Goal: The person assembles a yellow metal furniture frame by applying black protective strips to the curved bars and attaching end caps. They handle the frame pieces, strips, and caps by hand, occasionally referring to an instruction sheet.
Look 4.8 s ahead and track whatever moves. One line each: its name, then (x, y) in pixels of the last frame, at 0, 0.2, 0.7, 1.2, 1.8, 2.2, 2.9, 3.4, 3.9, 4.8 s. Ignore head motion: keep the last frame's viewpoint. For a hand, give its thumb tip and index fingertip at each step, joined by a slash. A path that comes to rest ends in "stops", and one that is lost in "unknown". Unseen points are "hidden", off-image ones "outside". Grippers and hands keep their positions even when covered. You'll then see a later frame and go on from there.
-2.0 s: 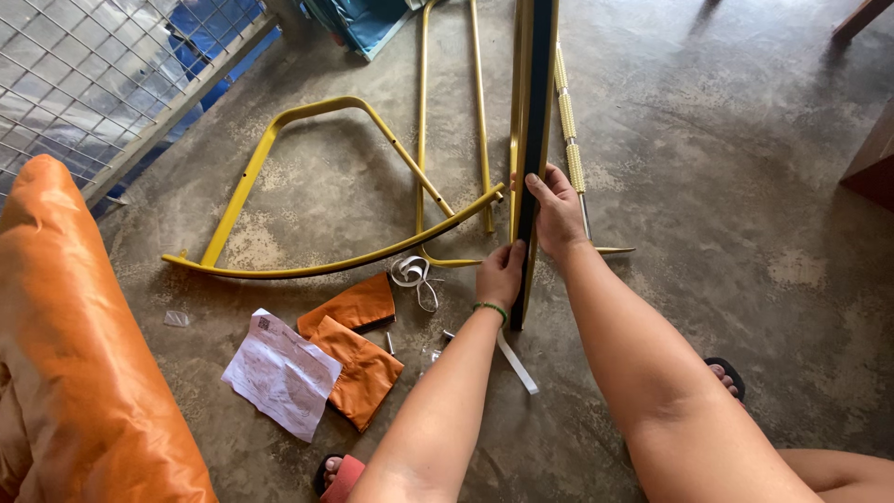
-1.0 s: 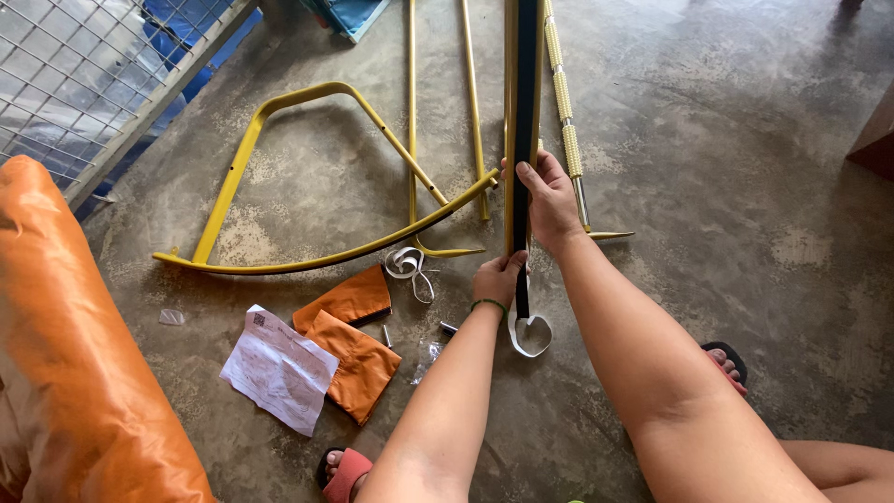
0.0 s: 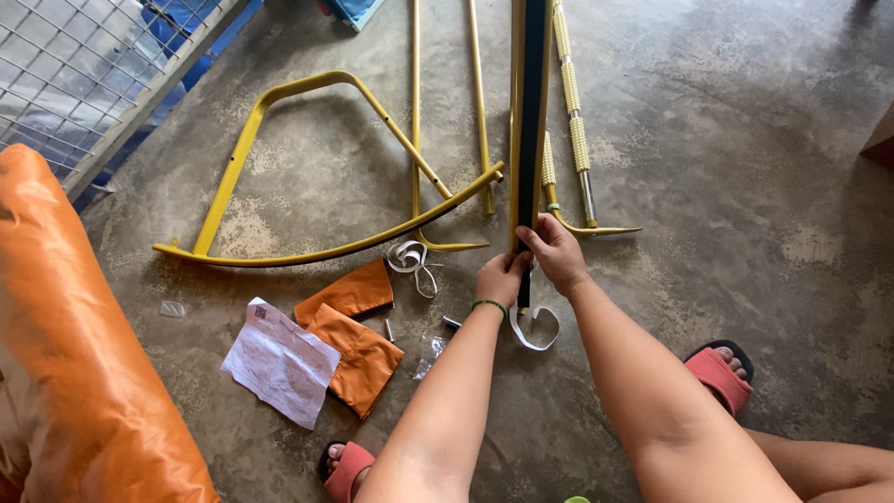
yellow metal rocker frame: (518, 98) (512, 97) (522, 107) (519, 110) (525, 103) (522, 97) (517, 108) (517, 107) (529, 112) (515, 116)
long black protective strip: (532, 98) (525, 97) (538, 107) (534, 110) (543, 103) (537, 97) (531, 108) (531, 107) (548, 112) (528, 115)
curled white backing strip: (535, 328) (535, 328) (524, 325) (526, 328) (526, 328) (526, 327) (525, 317) (522, 317) (521, 320) (508, 338)
left hand: (528, 254)/(525, 262) (523, 269)/(515, 284) (522, 290)/(510, 308) (520, 274)/(512, 261) (531, 275)/(519, 278) (527, 279)/(523, 280) (520, 277)/(514, 279) (523, 279)/(513, 284) (512, 308)/(504, 310) (524, 215)/(532, 223)
right hand: (522, 230)/(523, 226) (520, 223)/(519, 229) (525, 239)/(526, 236) (522, 237)/(525, 236) (529, 239)/(528, 236) (527, 240)/(526, 236) (525, 259)/(526, 242) (525, 270)/(524, 253) (530, 269)/(531, 254) (536, 307)/(538, 302)

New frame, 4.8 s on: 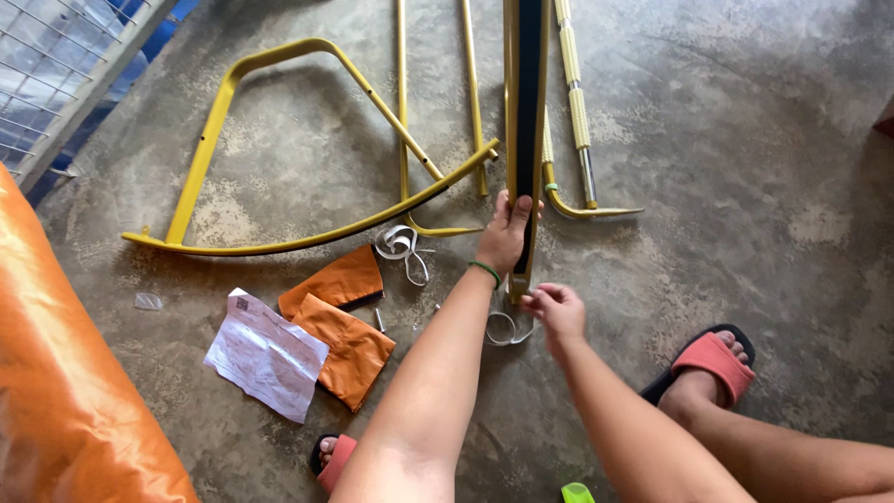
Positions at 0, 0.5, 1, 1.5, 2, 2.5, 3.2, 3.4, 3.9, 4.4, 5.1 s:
yellow metal rocker frame: (514, 84) (525, 87) (527, 97) (520, 101) (525, 99) (527, 106) (529, 91) (531, 85) (514, 81) (527, 30) (506, 21)
long black protective strip: (529, 84) (541, 87) (543, 98) (534, 101) (543, 99) (542, 106) (546, 91) (546, 85) (528, 80) (544, 28) (518, 20)
left hand: (525, 196)/(533, 203) (539, 197)/(542, 203) (540, 195)/(543, 200) (534, 195)/(541, 202) (540, 196)/(545, 203) (540, 194)/(546, 202) (543, 196)/(549, 204) (541, 199)/(545, 203) (529, 208)/(532, 205) (533, 232)/(525, 211) (503, 292)/(492, 269)
right hand: (538, 288)/(539, 282) (529, 274)/(528, 268) (531, 269)/(528, 270) (532, 293)/(529, 294) (532, 279)/(528, 279) (530, 270)/(528, 271) (535, 257)/(544, 241) (531, 234)/(530, 227) (517, 280)/(520, 268) (559, 225)/(550, 216) (493, 129)/(498, 124)

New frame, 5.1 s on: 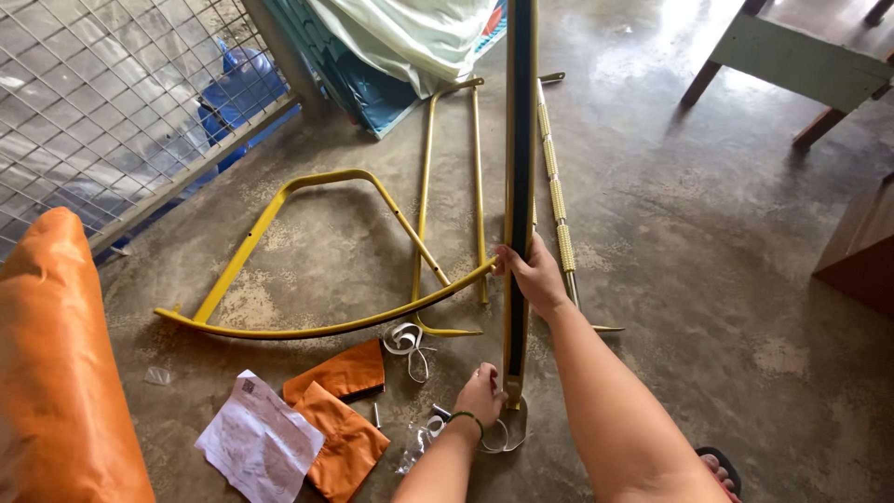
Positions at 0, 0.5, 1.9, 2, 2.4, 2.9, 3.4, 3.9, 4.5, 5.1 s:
yellow metal rocker frame: (514, 175) (503, 160) (474, 248) (472, 255) (435, 267) (435, 270) (447, 263) (454, 265) (484, 252) (488, 252)
long black protective strip: (522, 175) (498, 160) (471, 239) (469, 246) (438, 256) (438, 259) (444, 254) (450, 253) (484, 245) (488, 245)
left hand: (505, 394)/(495, 370) (508, 335)/(473, 293) (361, 281)/(374, 261) (365, 280)/(378, 263) (331, 311)/(323, 281) (284, 331)/(248, 301) (300, 321)/(224, 305) (393, 289)/(359, 238) (426, 276)/(434, 241) (431, 276)/(444, 241)
right hand: (502, 247)/(506, 244) (481, 258)/(482, 261) (604, 253)/(610, 204) (519, 268)/(498, 219) (464, 264)/(450, 240) (451, 275)/(439, 245) (462, 274)/(445, 233) (467, 272)/(453, 220) (582, 266)/(563, 215) (714, 258)/(751, 213)

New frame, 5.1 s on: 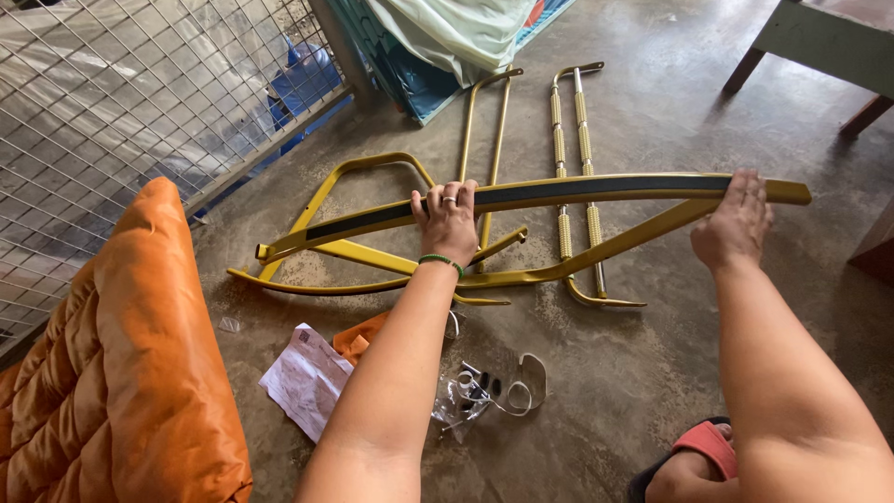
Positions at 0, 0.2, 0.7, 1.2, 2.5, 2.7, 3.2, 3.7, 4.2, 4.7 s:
yellow metal rocker frame: (510, 203) (510, 204) (530, 241) (532, 279) (396, 224) (385, 232) (367, 251) stops
long black protective strip: (510, 194) (510, 196) (531, 232) (539, 282) (421, 280) (406, 283) (383, 290) stops
curled white backing strip: (524, 387) (524, 387) (524, 387) (524, 387) (524, 387) (524, 387) (524, 387) (534, 367) (529, 384) (511, 313)
curled white backing strip: (453, 323) (453, 323) (453, 323) (453, 323) (453, 323) (453, 323) (453, 323) (453, 323) (453, 323) (484, 300)
orange fabric sleeve: (376, 404) (376, 404) (376, 404) (376, 404) (376, 404) (376, 404) (360, 331) (399, 378) (445, 397) (445, 397)
orange fabric sleeve: (358, 338) (358, 338) (358, 338) (358, 338) (358, 338) (358, 338) (358, 338) (345, 268) (378, 294) (404, 305)
small clear plastic bag: (457, 398) (457, 398) (457, 398) (457, 398) (457, 398) (457, 398) (457, 398) (461, 381) (490, 380) (490, 380)
left hand: (461, 217)/(473, 187) (459, 222)/(469, 188) (441, 241)/(407, 204) (378, 272)/(397, 287) (326, 271)/(334, 280) (318, 277)/(327, 284) (363, 331)/(369, 320) (408, 354)/(404, 333) (460, 345)/(466, 330) (416, 298)/(420, 282)
right hand: (712, 208)/(748, 167) (704, 209)/(747, 165) (670, 213)/(656, 221) (652, 225)/(645, 243) (482, 227)/(499, 217) (466, 225)/(482, 217) (463, 247)/(463, 249) (469, 391)/(442, 366) (506, 346)/(500, 339) (495, 228)/(491, 236)

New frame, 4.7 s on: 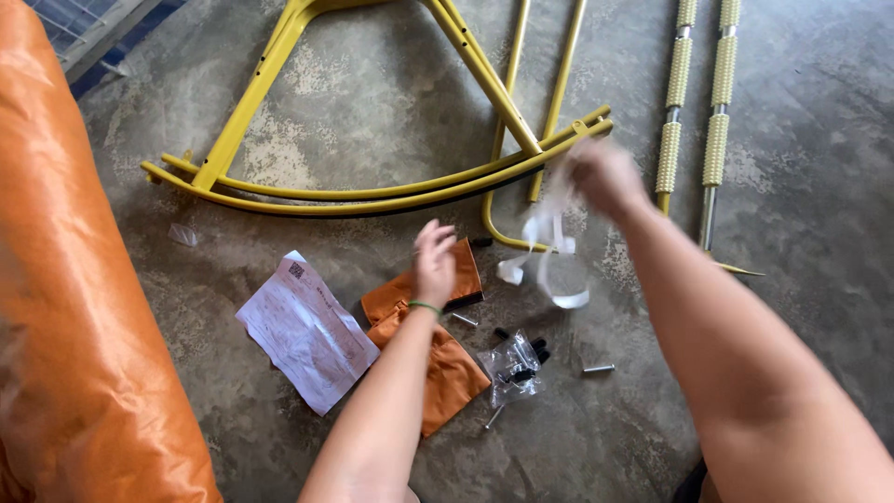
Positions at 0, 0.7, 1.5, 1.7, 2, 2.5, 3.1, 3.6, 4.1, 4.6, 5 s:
curled white backing strip: (562, 265) (663, 133) stops
curled white backing strip: (528, 245) (593, 83) stops
paper instruction sheet: (306, 331) (317, 335) (419, 290) (462, 317) (477, 308) (473, 325) (468, 325) (472, 321) (433, 292) (348, 286) (337, 275)
orange fabric sleeve: (441, 370) (441, 370) (441, 370) (441, 370) (441, 370) (441, 370) (441, 370) (441, 370) (441, 370) (441, 370) (474, 336)
small clear plastic bag: (510, 366) (510, 366) (510, 366) (510, 366) (510, 366) (510, 366) (510, 366) (510, 366) (510, 366) (547, 335) (515, 332)
left hand: (447, 252)/(455, 231) (394, 349)/(377, 334) (463, 336)/(448, 311) (423, 356)/(383, 325) (356, 380)/(356, 361) (323, 428)/(333, 403) (328, 424)/(341, 400) (344, 407)/(352, 389) (333, 382)/(332, 373) (303, 379)/(319, 363) (473, 350)/(458, 343)
right hand: (581, 161)/(570, 171) (604, 390)/(598, 368) (501, 343)/(503, 317) (534, 331)/(525, 317) (604, 361)/(587, 343) (610, 367)/(587, 357) (602, 363)/(582, 358) (598, 361)/(579, 355) (578, 339)/(561, 332) (562, 356)/(560, 341) (530, 373)/(516, 353)

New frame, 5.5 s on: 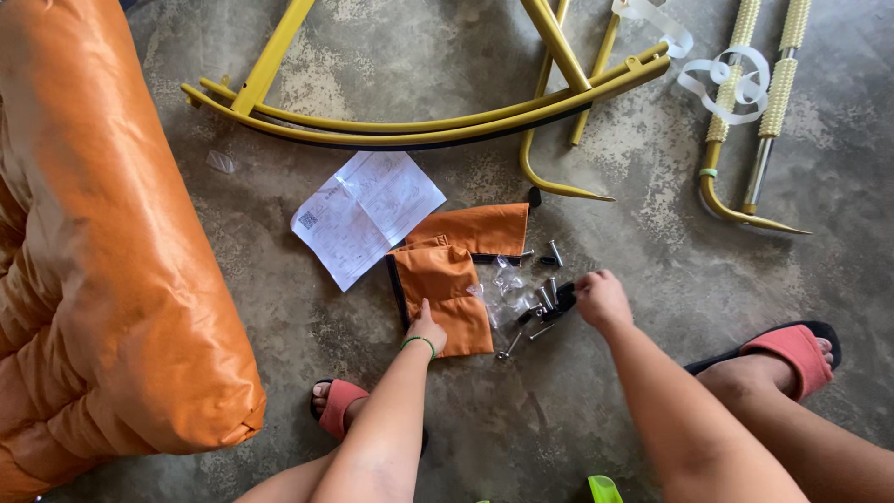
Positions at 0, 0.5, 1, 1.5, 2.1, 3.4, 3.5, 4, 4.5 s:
yellow metal rocker frame: (419, 112) (419, 112) (419, 112) (419, 112) (413, 101) (360, 263) (337, 284) (354, 320) (415, 267)
long black protective strip: (423, 145) (423, 145) (423, 145) (423, 145) (411, 156) (354, 298) (346, 315) (365, 300) (415, 280)
orange fabric sleeve: (444, 298) (433, 293) (440, 295) (462, 324) stops
black plastic end cap: (566, 293) (559, 289) (569, 291) hidden hidden (727, 319) (774, 351) outside outside
left hand: (440, 328)/(424, 299) (472, 300)/(472, 276) (467, 285)/(470, 272) (478, 170)/(476, 168) (462, 120)/(472, 129) (400, 245)/(400, 257) (404, 255)/(400, 271) (411, 229)/(403, 251) (404, 203)/(402, 223)
right hand: (582, 290)/(578, 286) (568, 298)/(556, 276) (572, 297)/(577, 277) (580, 254)/(575, 236) (572, 263)/(571, 244) (773, 331)/(716, 244) (825, 373)/(753, 249) outside outside/(807, 391)

